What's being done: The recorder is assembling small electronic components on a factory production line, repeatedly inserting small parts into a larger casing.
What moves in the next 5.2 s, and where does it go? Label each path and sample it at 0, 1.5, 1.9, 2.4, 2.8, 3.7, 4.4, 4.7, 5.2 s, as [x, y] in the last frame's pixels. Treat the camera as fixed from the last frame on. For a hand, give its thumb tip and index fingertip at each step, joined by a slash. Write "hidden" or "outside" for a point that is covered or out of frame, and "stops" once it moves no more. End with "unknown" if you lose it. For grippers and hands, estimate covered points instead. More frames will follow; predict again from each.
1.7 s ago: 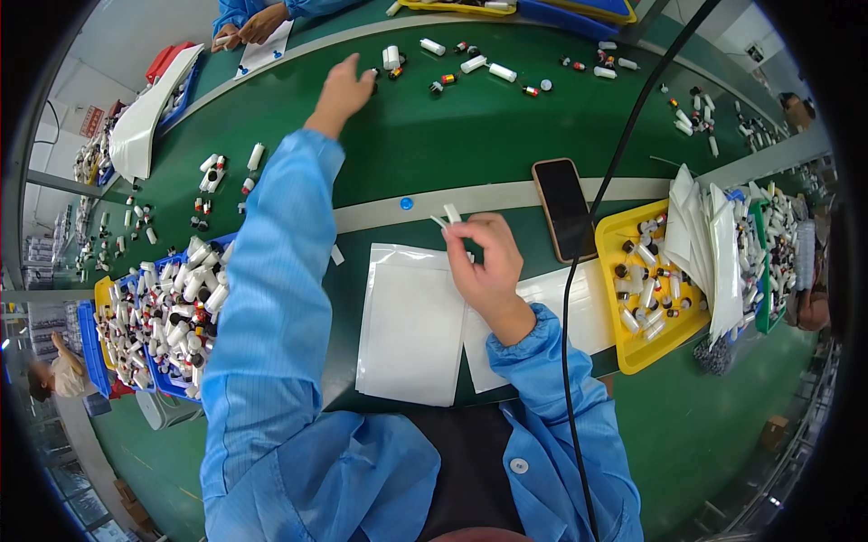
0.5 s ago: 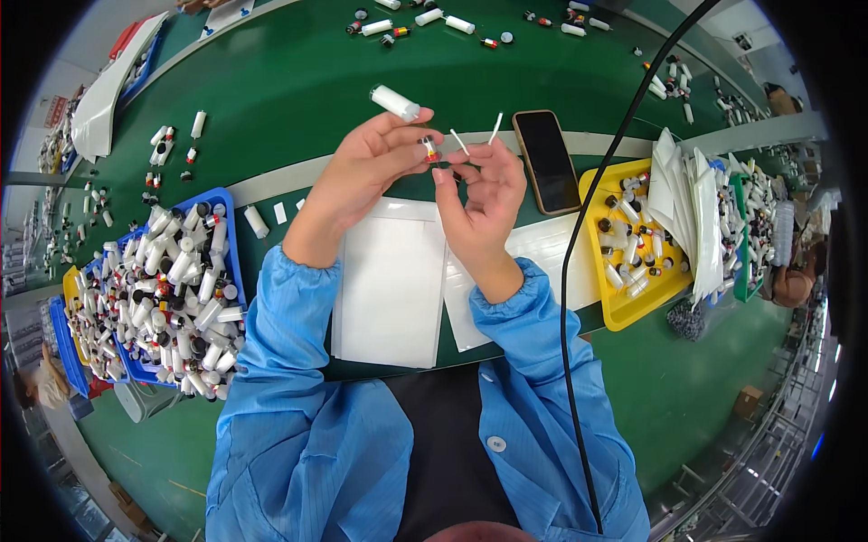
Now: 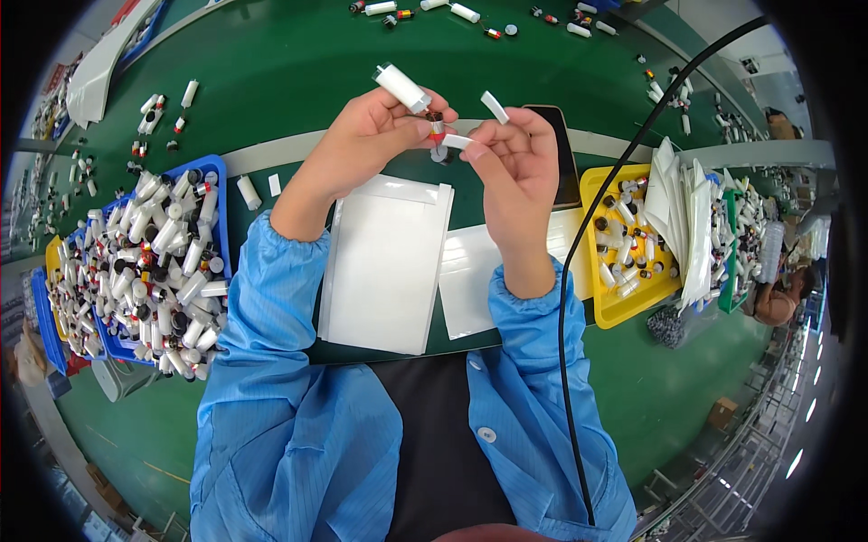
white cylindrical motor assembly: [403, 88] [306, 54] [265, 68] [176, 113] stops
white cylindrical motor assembly: [381, 7] [381, 7] [420, 50] [474, 123] [477, 159] [393, 70] [422, 94] [402, 103] [388, 102]
small white adhesive strip: [495, 107] [459, 118] [439, 129] [516, 92] [530, 83] [466, 114] [444, 128] [446, 125] [438, 122]
left hand: [427, 124]/[441, 104] [289, 87]/[284, 60] [368, 26]/[353, 10] [415, 100]/[442, 110] [460, 137]/[476, 180] [424, 108]/[432, 81] [440, 133]/[451, 106] [433, 130]/[442, 101] [427, 127]/[436, 101]
right hand: [470, 150]/[503, 111] [459, 140]/[472, 122] [445, 145]/[449, 139] [477, 129]/[513, 95] [487, 132]/[529, 89] [437, 151]/[471, 124] [459, 127]/[461, 118] [451, 136]/[462, 119] [443, 145]/[452, 139]

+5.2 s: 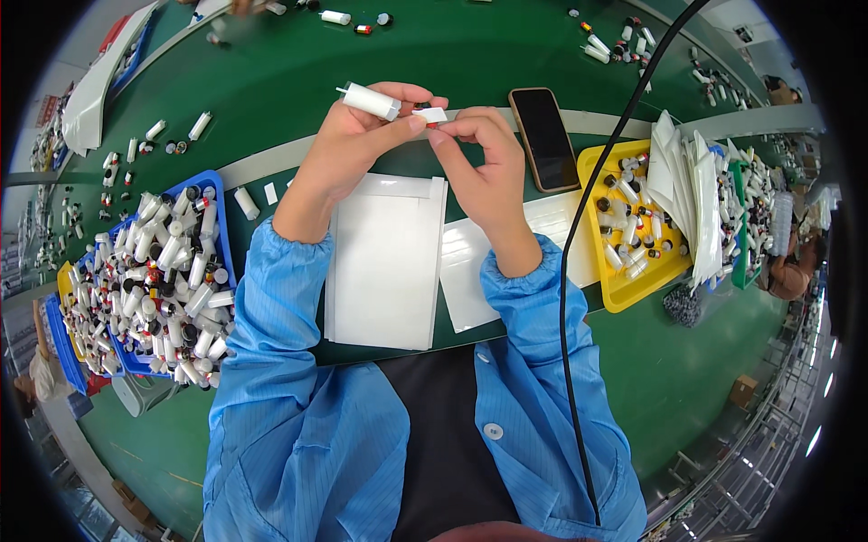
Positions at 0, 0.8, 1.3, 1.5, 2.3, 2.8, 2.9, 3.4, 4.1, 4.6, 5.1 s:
white cylindrical motor assembly: [370, 100] [352, 99] [155, 135] stops
white cylindrical motor assembly: [335, 18] [335, 18] [335, 18] [296, 15] [398, 67] [384, 65] [387, 70] [409, 76] [324, 86] [192, 78] [192, 78]
small white adhesive strip: [430, 115] [415, 93] hidden hidden hidden hidden hidden hidden hidden hidden hidden
small white adhesive strip: hidden hidden hidden [438, 193] [470, 86] [453, 123] [443, 126] [431, 127] hidden hidden hidden
left hand: [419, 120]/[426, 94] [400, 99]/[401, 71] [288, 38]/[286, 14] [303, 34]/[301, 17] [388, 82]/[424, 83] [412, 115]/[423, 86] [413, 119]/[426, 89] [423, 126]/[434, 94] [362, 95]/[364, 65] [341, 94]/[341, 71] [380, 13]/outside
right hand: [437, 138]/[445, 131] [455, 118]/[443, 123] [445, 203]/[442, 190] [445, 197]/[443, 179] [432, 143]/[470, 91] [454, 134]/[460, 111] [457, 129]/[450, 117] [447, 123]/[442, 120] [411, 157]/[413, 127] [365, 230]/[357, 213] [363, 241]/[357, 213]

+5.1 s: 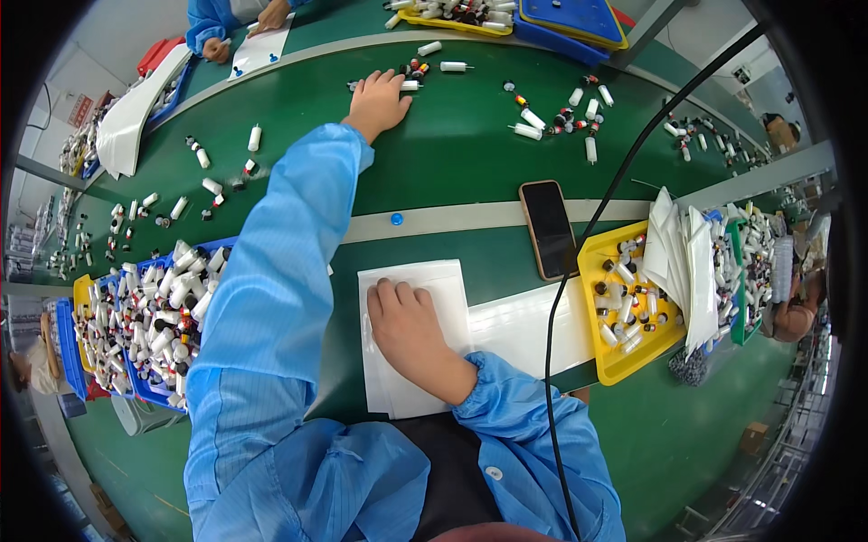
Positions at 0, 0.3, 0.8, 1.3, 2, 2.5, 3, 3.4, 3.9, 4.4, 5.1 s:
white cylindrical motor assembly: [407, 85] [405, 91] [324, 226] [322, 217] [415, 247] [416, 281] [427, 266] [406, 258] [347, 153] [337, 166] [337, 166]
white cylindrical motor assembly: [526, 131] [526, 131] [526, 131] [526, 131] [526, 131] [526, 131] [526, 131] [526, 131] [526, 131] [467, 136] [427, 204]
small white adhesive strip: hidden hidden hidden [431, 262] [489, 209] [450, 234] [445, 236] [444, 243] hidden hidden hidden
small white adhesive strip: hidden hidden hidden [433, 244] [526, 213] [477, 200] [477, 216] [487, 199] [485, 210] [518, 191] [492, 188]
left hand: [403, 97]/[396, 77] [402, 96]/[385, 91] [345, 175]/[370, 175] [341, 171]/[371, 170] [435, 232]/[441, 191] [435, 235]/[450, 199] [434, 236]/[448, 202] [441, 249]/[454, 206] [326, 160]/[322, 128] [449, 127]/[442, 121] [426, 199]/[457, 189]
right hand: [383, 318]/[378, 293] [380, 316]/[375, 298] [384, 316]/[382, 308] [436, 248]/[442, 241] [452, 253]/[510, 217] [466, 241]/[485, 204] [458, 238]/[483, 213] [459, 247]/[492, 202] [491, 217]/[496, 213] [496, 217]/[521, 199] [455, 240]/[490, 199]

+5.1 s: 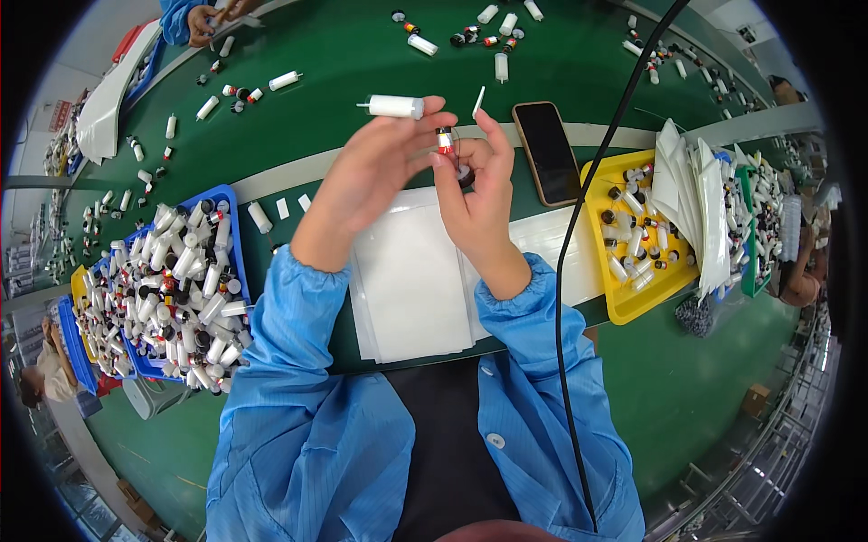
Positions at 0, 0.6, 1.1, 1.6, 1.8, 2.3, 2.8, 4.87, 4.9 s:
white cylindrical motor assembly: [393, 106] [360, 108] [377, 128] [388, 143] [376, 145] [279, 108] hidden [183, 189] [183, 189]
white cylindrical motor assembly: [422, 45] [422, 45] [422, 45] [422, 45] [422, 45] [422, 45] [422, 45] [336, 109] [336, 110]
small white adhesive strip: [479, 102] [450, 113] [432, 149] [429, 146] [430, 145] hidden hidden hidden hidden
left hand: [403, 114]/[440, 106] [414, 142]/[420, 107] [417, 146]/[430, 119] [420, 152]/[435, 125] [425, 156]/[437, 126] [280, 101]/[276, 74] [348, 58]/[357, 41] [328, 116]/[367, 127] [328, 115]/[367, 126]
right hand: [440, 161]/[477, 113] [420, 177]/[444, 129] [451, 149]/[445, 143] [443, 144]/[442, 137] [440, 149]/[449, 137] [398, 221]/[389, 206] [394, 244]/[380, 218] [403, 244]/[387, 222] [403, 244]/[386, 223]

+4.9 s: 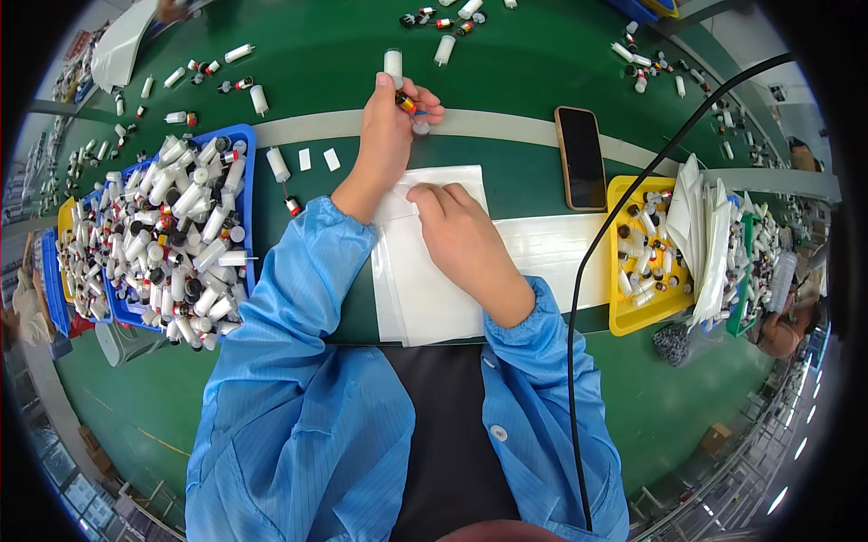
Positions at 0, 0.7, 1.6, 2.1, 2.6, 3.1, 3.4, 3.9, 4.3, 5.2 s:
white cylindrical motor assembly: [393, 66] [427, 49] [474, 70] [466, 81] [478, 97] [478, 100] outside [282, 23] stops
white cylindrical motor assembly: [445, 49] [445, 49] [445, 49] [445, 49] [445, 49] [445, 49] [445, 49] [372, 40] [464, 87] [462, 74]
small white adhesive strip: hidden [478, 130] [509, 113] [484, 131] [481, 131] [479, 133] hidden hidden hidden hidden
small white adhesive strip: hidden [520, 134] [537, 123] [531, 111] [536, 128] [516, 124] [505, 122] [495, 124] [486, 99] [527, 119]
left hand: [376, 72]/[413, 92] [395, 58]/[440, 63] [470, 118]/[484, 88] [474, 125]/[491, 95] [475, 136]/[497, 107] [470, 134]/[493, 102] [328, 43]/[322, 21] [366, 60]/[346, 49] [431, 39]/[455, 66] [478, 106]/[495, 95]
right hand: [427, 218]/[416, 193] [483, 152]/[520, 133] [482, 149]/[542, 131] [509, 135]/[527, 105] [502, 128]/[527, 111] [498, 125]/[495, 112] [503, 136]/[508, 128] [491, 142]/[506, 128] [442, 159]/[494, 109] [527, 138]/[534, 122]

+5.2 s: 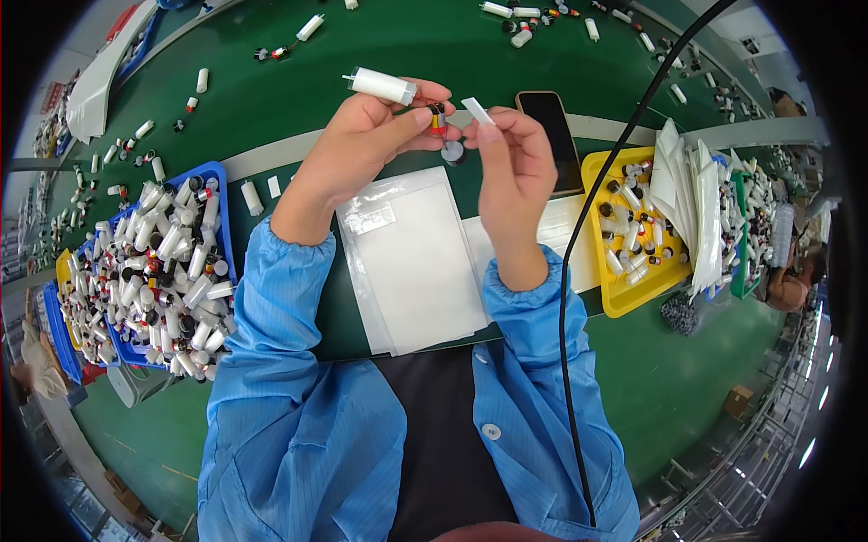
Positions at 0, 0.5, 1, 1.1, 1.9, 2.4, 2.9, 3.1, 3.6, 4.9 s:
white cylindrical motor assembly: [381, 85] [400, 111] [401, 134] [399, 134] hidden hidden [214, 139] stops
white cylindrical motor assembly: outside outside outside outside outside [299, 1] [282, 30] [318, 122] [353, 134] [405, 91]
small white adhesive strip: [477, 112] [443, 138] [445, 137] [446, 136] hidden hidden hidden hidden hidden hidden
small white adhesive strip: hidden hidden hidden hidden hidden hidden hidden hidden [416, 189] [465, 116]
left hand: [425, 109]/[443, 94] [430, 130]/[451, 118] [435, 144]/[455, 121] [438, 142]/[457, 119] [252, 95]/[233, 71] [315, 17]/[299, 19] [285, 43]/[310, 29] [327, 105]/[343, 108] [335, 112]/[382, 120] [377, 84]/[440, 95]
right hand: [480, 133]/[486, 114] [463, 138]/[457, 131] [461, 137]/[458, 132] [463, 138]/[460, 133] [410, 226]/[397, 203] [416, 229]/[407, 211] [413, 233]/[407, 213] [412, 230]/[409, 219] [424, 202]/[433, 193] [443, 157]/[504, 103]

